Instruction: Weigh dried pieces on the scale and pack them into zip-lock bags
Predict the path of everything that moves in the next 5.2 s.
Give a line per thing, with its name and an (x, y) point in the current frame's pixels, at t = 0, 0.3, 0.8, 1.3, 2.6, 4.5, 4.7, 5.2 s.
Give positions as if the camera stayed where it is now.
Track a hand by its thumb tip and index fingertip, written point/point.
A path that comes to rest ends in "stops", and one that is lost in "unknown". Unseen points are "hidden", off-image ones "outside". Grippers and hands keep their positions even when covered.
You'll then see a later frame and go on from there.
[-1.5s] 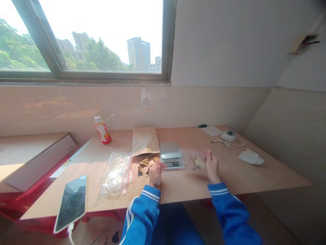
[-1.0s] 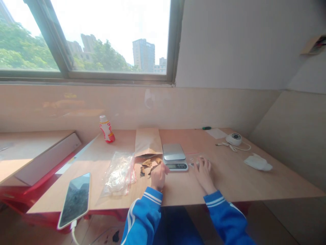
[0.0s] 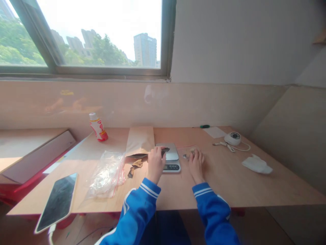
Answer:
small dark-brown dried strip: (131, 172) (131, 172) (131, 172) (131, 172) hidden (133, 169) (141, 165) (160, 156)
left hand: (162, 155)/(163, 150) (158, 154)/(159, 150) (151, 164)/(152, 163) (165, 161)/(166, 157) (144, 165)/(143, 166) (135, 172)/(135, 168) (136, 170)/(138, 166) (160, 160)/(164, 157)

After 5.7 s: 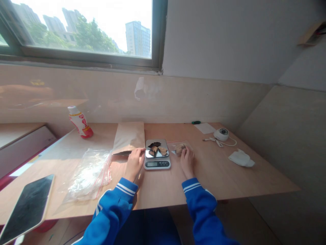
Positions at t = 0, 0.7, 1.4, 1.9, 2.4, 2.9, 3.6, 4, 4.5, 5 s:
small dark-brown dried strip: (152, 153) (152, 153) (152, 153) (152, 153) (152, 153) (152, 153) (152, 153) (152, 153) (152, 154) (180, 184)
left hand: (143, 154)/(145, 150) (129, 156)/(128, 156) (130, 159)/(131, 157) (145, 158)/(149, 155) (159, 139)/(163, 141) (157, 143)/(157, 142) (136, 155)/(141, 155) (147, 157)/(149, 153) (153, 156)/(155, 152) (181, 189)/(184, 183)

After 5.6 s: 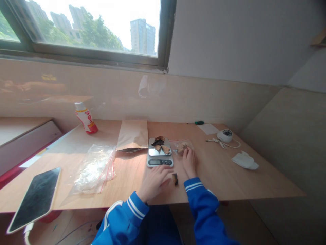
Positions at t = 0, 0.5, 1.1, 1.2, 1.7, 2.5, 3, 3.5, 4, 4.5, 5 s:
clear zip-lock bag with red seal: (93, 168) (94, 168) (91, 157) (94, 162) (121, 159) (139, 151) (131, 155) stops
small dark-brown dried strip: (175, 179) (175, 179) (175, 179) (175, 179) (175, 179) (175, 179) (175, 179) (175, 179) (175, 179) (175, 180) (154, 152)
left hand: (169, 178)/(174, 171) (111, 164)/(110, 162) (103, 156)/(99, 158) (100, 155)/(98, 156) (120, 159)/(130, 156) (140, 155)/(142, 152) (133, 155)/(134, 155) (129, 156)/(130, 155) stops
right hand: (187, 150)/(186, 147) (187, 149)/(188, 147) (175, 155)/(171, 153) (160, 161)/(155, 157) (132, 163)/(130, 165) (165, 149)/(166, 146) (169, 150)/(170, 146) (178, 155)/(178, 151) (186, 164)/(183, 164) (174, 181)/(172, 176) (155, 153)/(151, 151)

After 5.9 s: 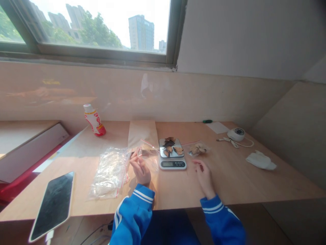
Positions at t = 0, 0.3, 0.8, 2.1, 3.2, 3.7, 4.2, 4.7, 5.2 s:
broad tan dried piece: (178, 150) (178, 150) (178, 150) (179, 151) hidden hidden (155, 156) (153, 164) (153, 164)
right hand: (198, 164)/(194, 162) (196, 164)/(192, 164) (196, 165)/(191, 165) (179, 151)/(178, 145) (167, 148)/(165, 143) (170, 152)/(167, 151) (161, 147)/(157, 143) (166, 145)/(166, 137) (169, 145)/(170, 139)

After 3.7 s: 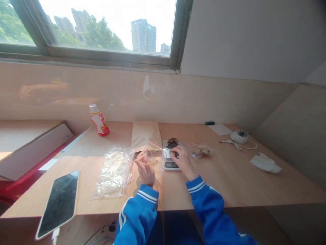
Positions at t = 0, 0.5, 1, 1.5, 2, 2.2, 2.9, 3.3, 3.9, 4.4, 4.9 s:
clear zip-lock bag with red seal: (151, 161) (152, 160) (153, 161) (153, 161) (153, 161) (152, 161) (151, 161) (154, 161) (164, 166) (172, 168) (173, 168)
large dark dried piece: (172, 145) (172, 145) (172, 145) (174, 144) (177, 142) (169, 141) (152, 153) (149, 154) hidden hidden hidden
broad tan dried piece: hidden (159, 157) (157, 165) (157, 165) (157, 165) (157, 164) hidden hidden hidden hidden hidden
curled brown dried piece: (173, 140) (173, 140) (174, 141) (175, 141) (175, 138) (166, 137) hidden hidden hidden hidden hidden
left hand: (145, 159)/(146, 155) (147, 159)/(147, 155) (146, 158)/(147, 155) (146, 159)/(147, 155) (147, 158)/(148, 156) (146, 158)/(148, 156) (143, 159)/(142, 155) (143, 160)/(142, 157) (147, 154)/(150, 157) (159, 156)/(157, 156) (160, 156)/(159, 155)
right hand: (173, 153)/(171, 152) (165, 148)/(161, 143) (169, 146)/(169, 138) (172, 146)/(173, 140) (172, 142)/(173, 135) (163, 143)/(165, 133) (159, 148)/(156, 145) (159, 160)/(165, 149) (180, 156)/(172, 155) (188, 160)/(186, 160) (189, 161)/(185, 160)

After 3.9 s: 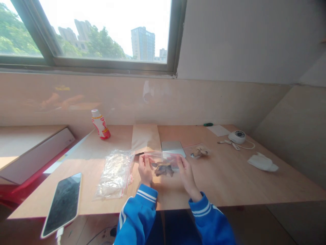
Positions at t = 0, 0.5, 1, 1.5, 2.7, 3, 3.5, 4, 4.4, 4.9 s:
clear zip-lock bag with red seal: (163, 166) (171, 168) stops
left hand: (146, 156)/(150, 158) (158, 157)/(156, 157) (159, 157)/(158, 156) (155, 156)/(154, 157) (154, 157)/(154, 158) (155, 157)/(154, 158) (155, 156)/(156, 158) (160, 158)/(159, 158) stops
right hand: (178, 156)/(170, 156) (186, 160)/(184, 161) (187, 161)/(184, 161) (184, 163)/(182, 161) (188, 162)/(184, 160) (188, 162)/(185, 161) (189, 162)/(185, 161) (183, 162)/(181, 161) (185, 162)/(183, 162) (185, 162)/(183, 162)

